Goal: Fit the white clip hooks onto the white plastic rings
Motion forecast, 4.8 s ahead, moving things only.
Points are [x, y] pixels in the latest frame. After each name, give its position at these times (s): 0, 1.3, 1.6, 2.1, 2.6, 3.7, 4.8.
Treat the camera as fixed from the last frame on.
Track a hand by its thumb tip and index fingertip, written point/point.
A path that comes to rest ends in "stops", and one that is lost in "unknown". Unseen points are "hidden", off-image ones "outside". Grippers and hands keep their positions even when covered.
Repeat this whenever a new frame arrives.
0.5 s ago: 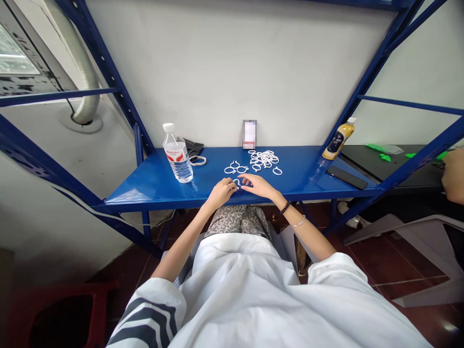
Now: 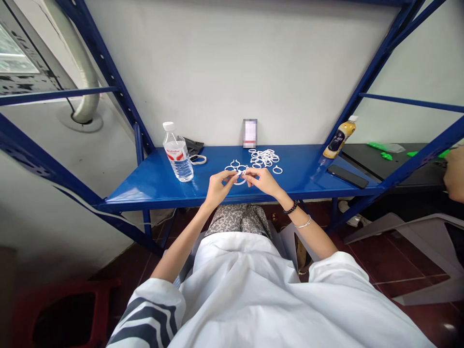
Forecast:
white plastic ring with clip: [239, 178] [243, 188] [243, 185] [241, 184] [241, 184] [242, 184] [246, 181]
left hand: [239, 175]/[240, 176] [249, 185]/[245, 181] [254, 192]/[248, 176] [251, 190]/[248, 176] [251, 190]/[250, 177] [252, 191]/[251, 178] [246, 179]/[251, 178]
right hand: [242, 176]/[243, 182] [247, 182]/[249, 178] [249, 181]/[250, 176] [251, 179]/[249, 177] [252, 179]/[251, 178] [252, 180]/[254, 181] [247, 176]/[249, 176]

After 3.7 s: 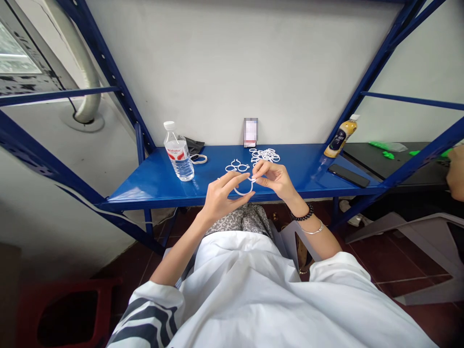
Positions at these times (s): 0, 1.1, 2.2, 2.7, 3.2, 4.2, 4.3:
white plastic ring with clip: [244, 184] [247, 180] [246, 181] [245, 169] [246, 170] [250, 174] [250, 174]
left hand: [253, 191]/[252, 177] [247, 179]/[253, 178] [239, 173]/[235, 186] [237, 172]/[236, 168] [240, 175]/[238, 170] [240, 179]/[240, 177] [240, 179]/[240, 178]
right hand: [253, 179]/[255, 180] [248, 175]/[250, 176] [255, 165]/[259, 182] [249, 175]/[244, 179] [246, 181]/[241, 174] [245, 185]/[245, 163] [245, 184]/[245, 164]

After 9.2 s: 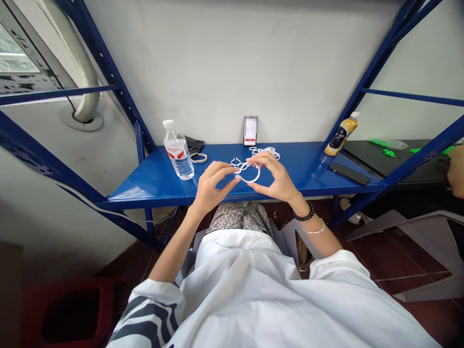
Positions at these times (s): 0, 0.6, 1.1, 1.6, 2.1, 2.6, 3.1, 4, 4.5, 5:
white plastic ring with clip: [249, 172] [249, 176] [251, 177] [252, 167] [248, 168] [248, 169] [250, 168] [250, 171] [254, 179] [254, 180]
left hand: [240, 178]/[240, 172] [238, 179]/[239, 181] [238, 179]/[240, 182] [241, 177]/[240, 168] [242, 173]/[245, 178] [241, 172]/[246, 176] [245, 174]/[250, 176] [244, 173]/[245, 183] [247, 181]/[246, 189] [243, 179]/[245, 182]
right hand: [248, 182]/[245, 163] [247, 188]/[245, 168] [247, 188]/[246, 170] [249, 179]/[249, 158] [247, 180]/[248, 158] [261, 166]/[256, 153] [259, 165]/[255, 157] [259, 170]/[255, 168] [258, 183]/[259, 182] [249, 192]/[240, 170]

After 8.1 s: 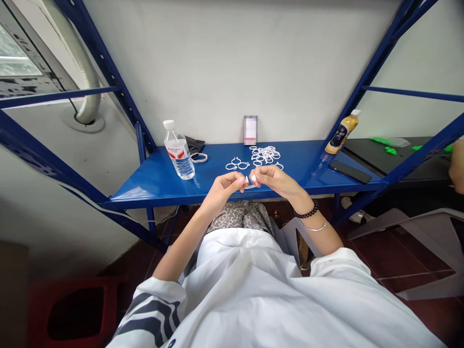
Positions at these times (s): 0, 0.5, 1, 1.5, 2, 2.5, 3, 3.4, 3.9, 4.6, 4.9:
white plastic ring with clip: [250, 183] [250, 183] [250, 185] [249, 175] [248, 164] [250, 168] stops
left hand: [247, 178]/[244, 189] [251, 181]/[247, 188] [252, 184]/[247, 189] [246, 177]/[246, 175] [243, 174]/[242, 175] [239, 175]/[241, 178] [237, 174]/[236, 182] [236, 174]/[238, 179] [238, 174]/[239, 175] stops
right hand: [255, 176]/[260, 186] [251, 185]/[257, 188] [251, 188]/[255, 190] [249, 177]/[256, 181] [248, 174]/[245, 172] [247, 178]/[244, 155] [247, 183]/[246, 161] [245, 185]/[249, 164] [245, 183]/[251, 164] [244, 181]/[251, 163] [246, 179]/[251, 163]

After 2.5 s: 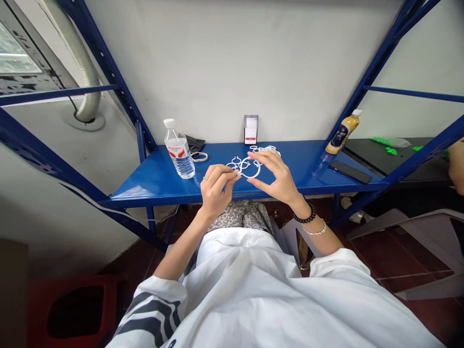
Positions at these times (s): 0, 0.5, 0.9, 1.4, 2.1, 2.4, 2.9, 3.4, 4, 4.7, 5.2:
left hand: [239, 175]/[241, 178] [238, 174]/[237, 182] [237, 173]/[238, 178] [238, 174]/[240, 175] [239, 174]/[241, 173] [240, 174]/[241, 171] [242, 171]/[241, 169] [242, 171]/[242, 176] [240, 172]/[239, 174] [242, 175]/[239, 166] [238, 175]/[239, 172]
right hand: [247, 178]/[245, 154] [248, 183]/[246, 161] [245, 185]/[250, 164] [245, 183]/[252, 164] [245, 181]/[252, 162] [246, 178]/[252, 163] [247, 179]/[250, 163] [246, 179]/[247, 158] [257, 166]/[250, 162] [257, 164]/[254, 164] [257, 164]/[254, 164]

